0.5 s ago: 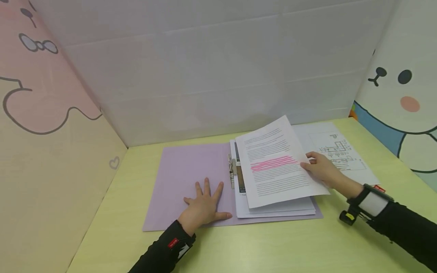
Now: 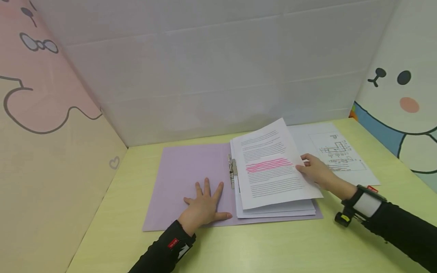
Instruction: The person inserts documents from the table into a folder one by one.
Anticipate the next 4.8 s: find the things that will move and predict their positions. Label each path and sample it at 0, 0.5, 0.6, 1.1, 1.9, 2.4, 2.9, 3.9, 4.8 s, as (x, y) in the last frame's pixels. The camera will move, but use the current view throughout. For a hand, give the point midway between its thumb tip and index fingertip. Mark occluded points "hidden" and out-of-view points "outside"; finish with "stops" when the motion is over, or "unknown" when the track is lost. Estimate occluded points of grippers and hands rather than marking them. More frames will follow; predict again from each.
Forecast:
white sheet with floor plan drawing: (327, 152) (327, 152) (327, 152) (327, 152) (327, 152) (327, 152) (332, 152) (336, 150) (337, 146)
right hand: (297, 163) (294, 165) (294, 165) (293, 168) (329, 160) (357, 159) (356, 157) (360, 153) (365, 151)

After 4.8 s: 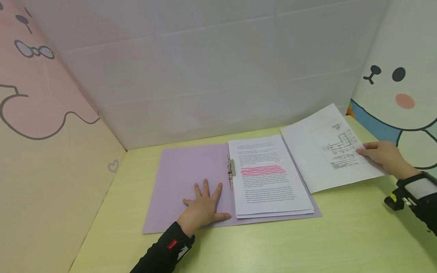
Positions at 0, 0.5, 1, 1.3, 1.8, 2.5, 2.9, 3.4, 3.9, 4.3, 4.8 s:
white sheet with floor plan drawing: (329, 149) (328, 143) (320, 146) (315, 147) (306, 150) (293, 155) (286, 157) (278, 159) (272, 163) (268, 166) (265, 169)
right hand: (361, 148) (360, 145) (350, 146) (345, 148) (334, 150) (321, 153) (314, 153) (305, 155) (300, 159) (297, 161) (291, 164)

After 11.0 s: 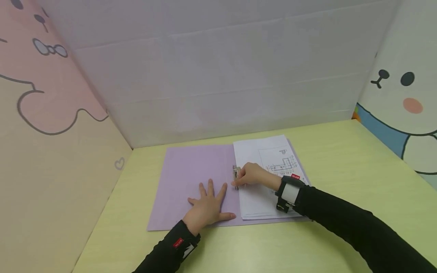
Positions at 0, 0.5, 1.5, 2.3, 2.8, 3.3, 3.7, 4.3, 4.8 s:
right hand: (235, 185) (237, 186) (238, 189) (238, 191) (255, 188) (281, 189) (289, 190) stops

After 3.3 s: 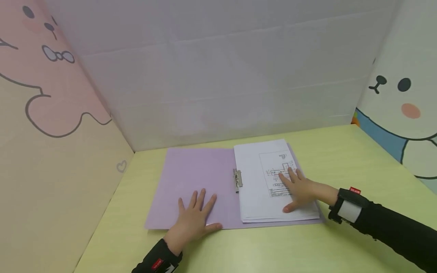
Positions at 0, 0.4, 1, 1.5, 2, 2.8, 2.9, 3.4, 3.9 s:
purple folder with metal clip: (234, 186) (234, 186) (234, 186) (230, 186) (220, 187) (255, 183) (254, 184) (256, 180) hidden
left hand: (217, 210) (193, 212) (159, 199) (144, 173) (200, 172) (240, 202) (240, 203) (241, 199) unknown
right hand: (280, 192) (288, 193) (293, 194) (290, 194) (281, 190) (280, 182) (279, 191) (279, 193) unknown

